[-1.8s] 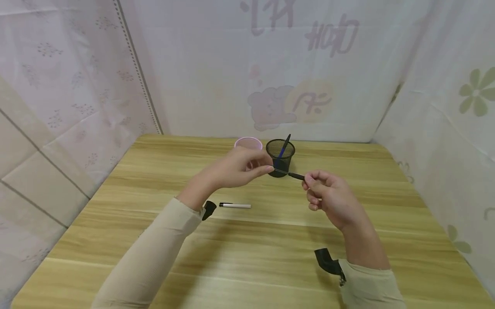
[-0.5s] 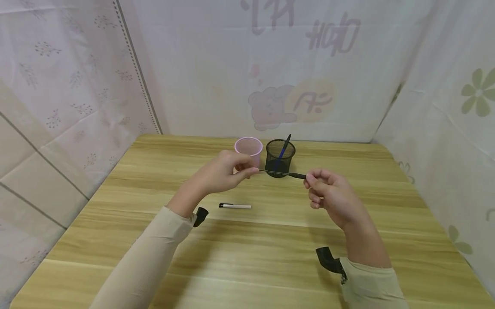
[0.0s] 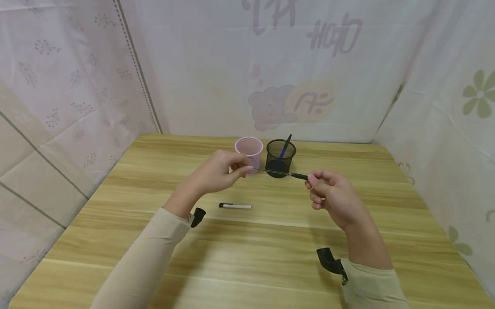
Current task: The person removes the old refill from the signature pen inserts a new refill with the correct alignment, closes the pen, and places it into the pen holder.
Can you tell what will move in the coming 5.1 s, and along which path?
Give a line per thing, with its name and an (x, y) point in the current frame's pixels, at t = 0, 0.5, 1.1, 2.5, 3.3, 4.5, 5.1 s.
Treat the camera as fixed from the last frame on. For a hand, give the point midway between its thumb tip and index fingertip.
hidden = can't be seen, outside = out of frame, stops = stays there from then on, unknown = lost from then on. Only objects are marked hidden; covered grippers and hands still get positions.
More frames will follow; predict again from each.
black pen grip section: (301, 177) (297, 180) (301, 180) (310, 174) stops
thin black pen refill: (272, 172) (274, 176) (270, 174) (259, 173) (261, 178) (266, 179) (266, 179)
left hand: (259, 172) (265, 177) (257, 176) (260, 171) (254, 176) (257, 143) (254, 155)
right hand: (316, 179) (313, 182) (313, 182) (324, 177) stops

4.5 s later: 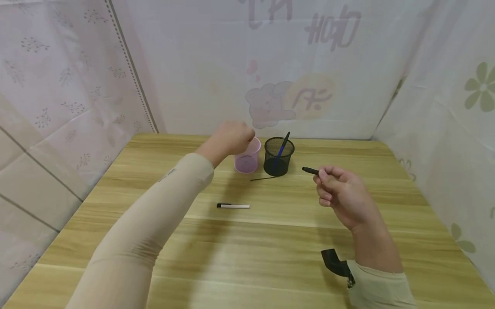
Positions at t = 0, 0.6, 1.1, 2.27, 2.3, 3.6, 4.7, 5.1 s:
black pen grip section: (312, 171) (311, 172) (311, 173) (310, 170) (310, 170) (323, 171) (308, 180) (304, 182)
thin black pen refill: hidden hidden hidden (244, 137) (243, 138) (256, 159) (269, 182) (272, 184)
left hand: (254, 142) (252, 154) (254, 154) (253, 131) (253, 131) (258, 168) (262, 186) (265, 187)
right hand: (325, 173) (324, 175) (324, 176) (324, 174) (324, 174) (338, 175) (324, 184) (322, 185)

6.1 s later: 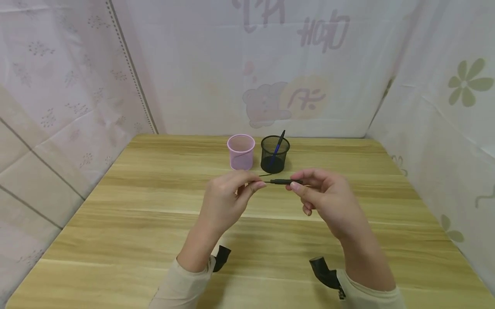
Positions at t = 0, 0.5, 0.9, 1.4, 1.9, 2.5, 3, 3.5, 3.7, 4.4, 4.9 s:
black pen grip section: (283, 182) (287, 178) (294, 176) (293, 177) (294, 178) (297, 176) (301, 176) (293, 179) (289, 180) (284, 180) (285, 181)
white pen barrel with black clip: (235, 198) (235, 198) (235, 198) (235, 198) (240, 199) (246, 173) (253, 164) (249, 167) (249, 167) (225, 163) (229, 161)
thin black pen refill: (267, 182) (266, 177) (272, 175) (272, 176) (273, 177) (276, 176) (280, 173) (275, 180) (273, 180) hidden hidden
left hand: (272, 185) (270, 180) (253, 183) (243, 199) (243, 204) (254, 182) (257, 176) (262, 180) stops
right hand: (299, 183) (303, 180) (308, 179) (309, 180) (309, 180) (311, 179) (315, 178) (308, 179) (306, 180) (301, 181) (301, 181)

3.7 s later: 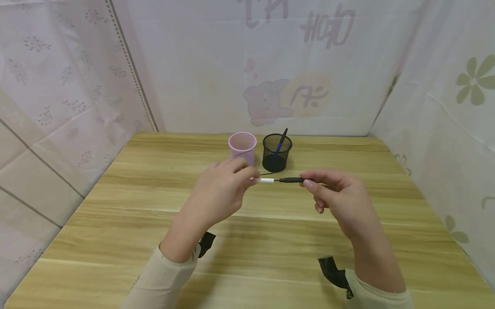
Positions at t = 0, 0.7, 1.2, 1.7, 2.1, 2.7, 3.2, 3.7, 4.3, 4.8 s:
black pen grip section: (292, 180) (287, 181) (288, 181) (289, 185) (279, 176) (280, 180) stops
white pen barrel with black clip: (261, 180) (250, 178) (253, 178) (251, 174) (236, 166) (241, 168) stops
left hand: (266, 181) (264, 181) (266, 182) (266, 180) (257, 175) (259, 177) stops
right hand: (310, 180) (305, 182) (305, 181) (301, 185) (297, 181) (297, 183) stops

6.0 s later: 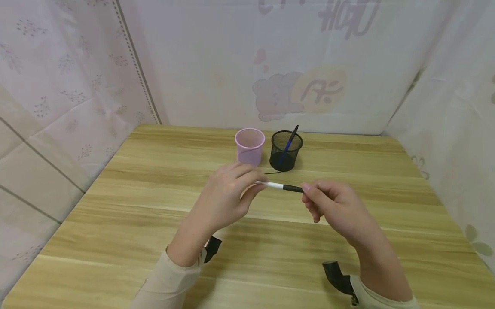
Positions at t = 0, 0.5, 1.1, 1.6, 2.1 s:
black pen grip section: (295, 189) (302, 184) (298, 186) (295, 186) (304, 182)
right hand: (311, 195) (316, 189) (314, 191) (311, 192) (322, 187)

